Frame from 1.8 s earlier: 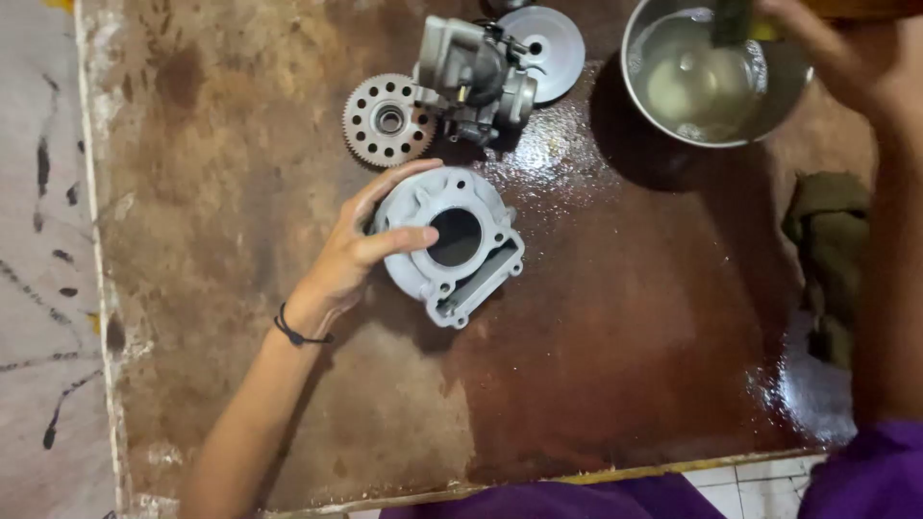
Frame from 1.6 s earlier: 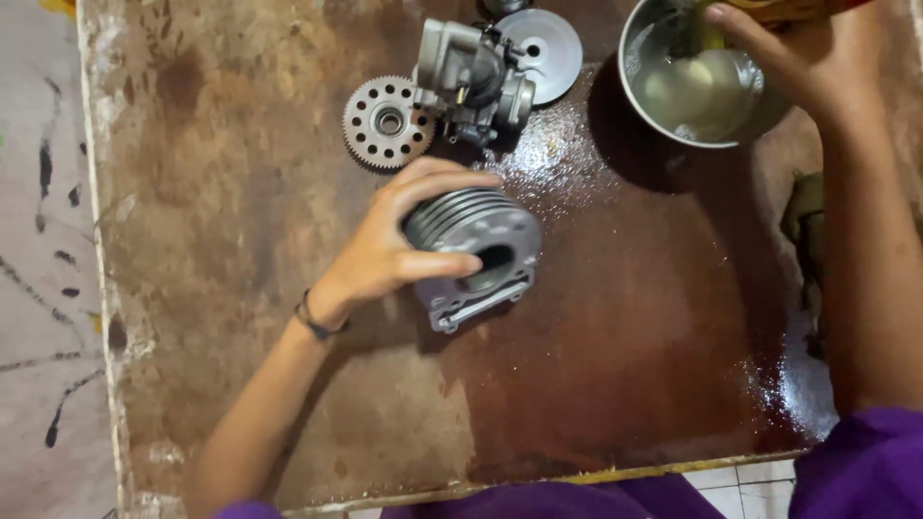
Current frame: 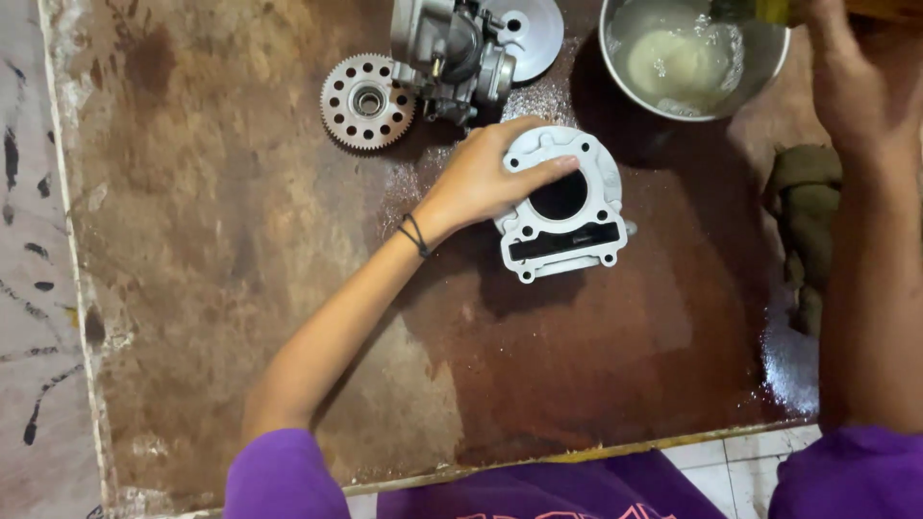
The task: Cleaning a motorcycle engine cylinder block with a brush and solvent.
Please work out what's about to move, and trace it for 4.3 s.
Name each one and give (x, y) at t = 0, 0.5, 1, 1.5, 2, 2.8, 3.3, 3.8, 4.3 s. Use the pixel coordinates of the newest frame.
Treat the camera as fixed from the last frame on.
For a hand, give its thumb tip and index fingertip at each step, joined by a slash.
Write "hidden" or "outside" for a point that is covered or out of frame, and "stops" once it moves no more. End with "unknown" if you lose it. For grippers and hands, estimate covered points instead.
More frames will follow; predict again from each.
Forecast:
silver engine cylinder block: (562, 202) (561, 195) (554, 201) (553, 205) (553, 184) (555, 187) (562, 213) stops
yellow paintbrush with red tip: (822, 10) (790, 86) (744, 197) (713, 223) (536, 255) (564, 218) (612, 251) (576, 230) (620, 230)
left hand: (572, 165)/(557, 132) (573, 158)/(565, 128) (559, 165)/(584, 128) (537, 186)/(581, 143) (537, 182)/(578, 138) (541, 180)/(580, 140) (575, 176)/(617, 139) (627, 179)/(605, 156) (622, 180)/(609, 171)
right hand: (819, 18)/(816, 9) (823, 32)/(820, 13) (755, 172)/(770, 151) (663, 247)/(668, 244) (500, 287)/(531, 274) (504, 219)/(519, 256) (636, 282)/(672, 301) (591, 197)/(628, 249) (574, 215)/(616, 258)

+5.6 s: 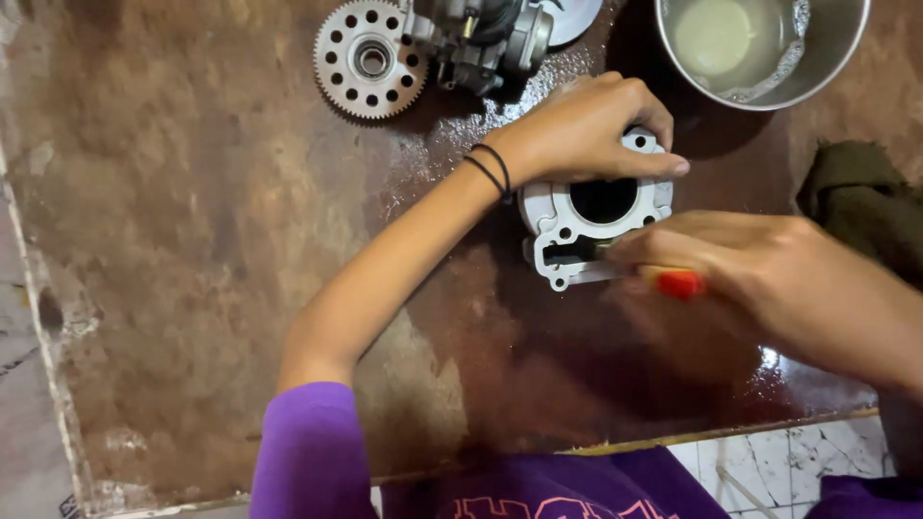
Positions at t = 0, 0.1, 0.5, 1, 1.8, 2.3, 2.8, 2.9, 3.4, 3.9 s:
yellow paintbrush with red tip: (649, 270) (644, 262) (677, 269) (680, 258) (668, 278) (767, 231) (720, 195) (655, 254) (658, 143) (623, 159)
left hand: (680, 175)/(655, 149) (678, 176)/(655, 152) (678, 177)/(655, 152) (680, 174)/(655, 150) (680, 176)/(653, 149) (678, 128)/(667, 164) (547, 295)/(539, 122) (547, 318)/(535, 134) (549, 297)/(539, 130) (547, 294)/(546, 132)
right hand: (671, 309)/(638, 258) (676, 299)/(629, 256) (709, 310)/(629, 247) (682, 308)/(633, 255) (652, 300)/(635, 272) (723, 254)/(713, 244) (641, 199)/(634, 153) (604, 257)/(583, 218) (616, 205)/(610, 177) (601, 224)/(587, 206)

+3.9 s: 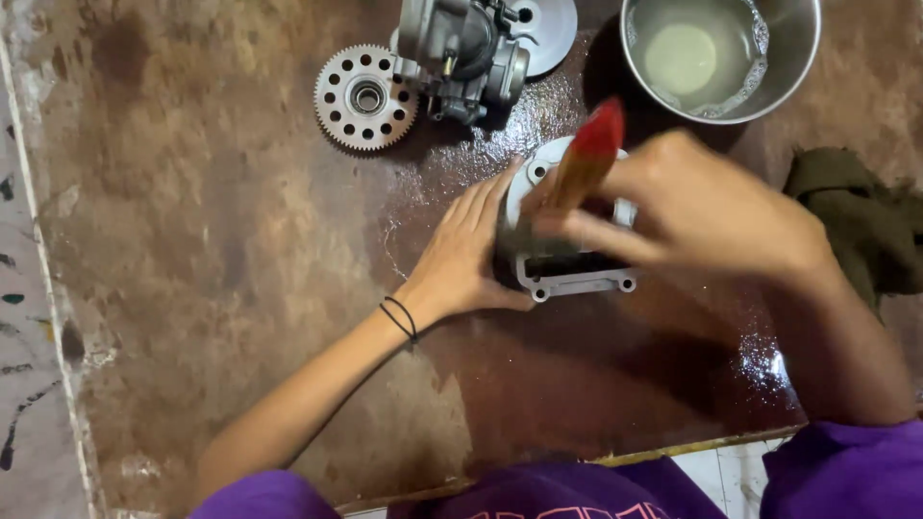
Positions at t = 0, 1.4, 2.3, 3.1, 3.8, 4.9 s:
yellow paintbrush with red tip: (573, 176) (578, 202) (729, 133) (774, 182) (786, 162) (786, 157)
right hand: (559, 234)/(548, 219) (569, 203)/(582, 185) (658, 172)/(644, 131) (730, 203)/(710, 175) (721, 205)/(700, 178) (735, 199)/(713, 175)

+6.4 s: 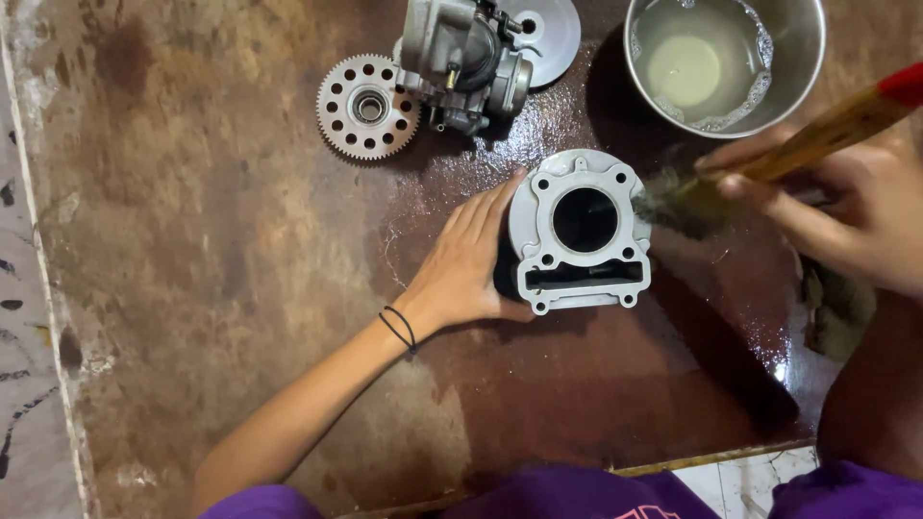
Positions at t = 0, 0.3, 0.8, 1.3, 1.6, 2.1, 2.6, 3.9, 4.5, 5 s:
yellow paintbrush with red tip: (793, 153) (798, 133) (793, 134) (692, 158) (664, 137) (613, 132) (652, 121) (610, 257) (719, 306) (632, 361)
right hand: (741, 193)/(719, 166) (734, 171)/(713, 142) (717, 150)/(718, 115) (643, 176)/(636, 143) (616, 166)/(612, 142) (605, 167)/(640, 155) (609, 160)/(605, 138) (592, 287)/(559, 257) (666, 300)/(654, 254) (597, 355)/(565, 317)

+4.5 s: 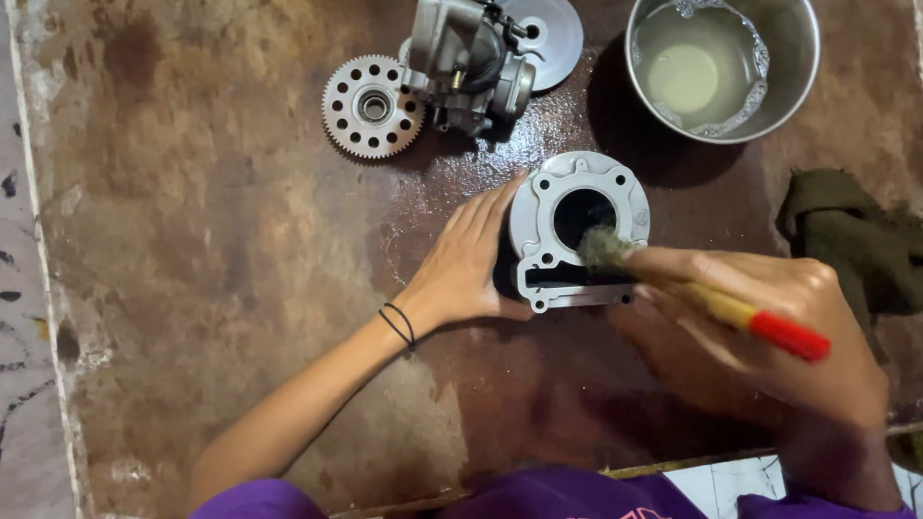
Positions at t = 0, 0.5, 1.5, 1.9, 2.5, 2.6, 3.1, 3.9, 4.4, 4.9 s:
yellow paintbrush with red tip: (707, 298) (623, 350) (702, 305) (705, 286) (708, 289) (751, 322) (741, 292) (730, 279) (652, 323) (619, 292)
left hand: (531, 320)/(517, 172) (529, 316)/(519, 170) (533, 315)/(517, 169) (532, 314)/(518, 171) (533, 316)/(517, 172) (530, 318)/(519, 172) (532, 317)/(519, 170) (547, 318)/(518, 167) (545, 328)/(578, 238) (541, 325)/(561, 227)
right hand: (656, 294)/(645, 249) (590, 345)/(559, 307) (626, 270)/(639, 259) (628, 260)/(634, 252) (639, 297)/(636, 269) (662, 319)/(650, 282) (666, 304)/(650, 276) (668, 298)/(645, 264) (650, 335)/(611, 286) (617, 322)/(603, 295)

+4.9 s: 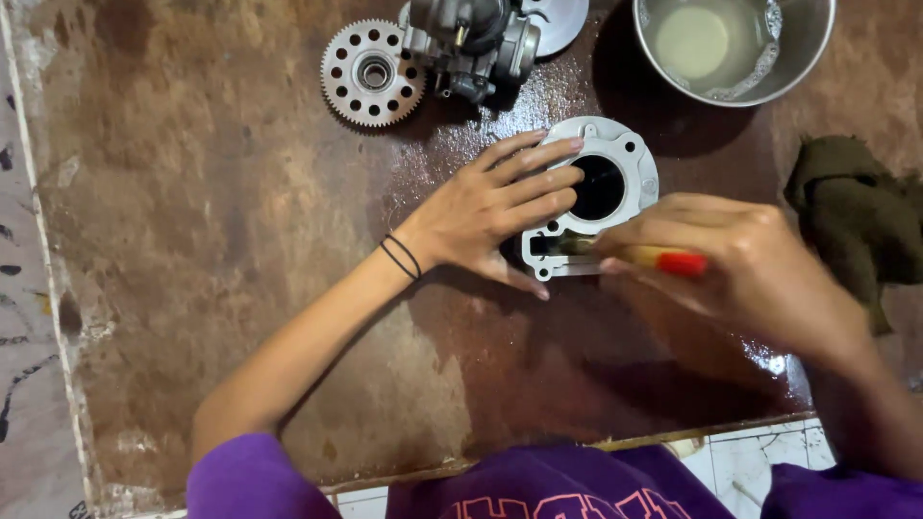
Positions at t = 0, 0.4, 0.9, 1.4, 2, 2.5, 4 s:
silver engine cylinder block: (591, 199) (593, 206) (610, 204) (621, 174) (613, 157) stops
yellow paintbrush with red tip: (630, 254) (712, 281) (705, 352) (741, 340) (701, 301) (744, 282) (805, 144)
left hand: (547, 294)/(570, 192) (557, 299)/(571, 203) (582, 282)/(586, 208) (602, 168)/(576, 163) (560, 96)/(575, 114) (555, 96)/(570, 114) (569, 124)/(571, 133)
right hand: (627, 284)/(614, 257) (670, 282)/(660, 250) (687, 307)/(706, 283) (696, 283)/(703, 255) (667, 229)/(687, 185) (658, 218)/(670, 173) (713, 148)/(690, 157)

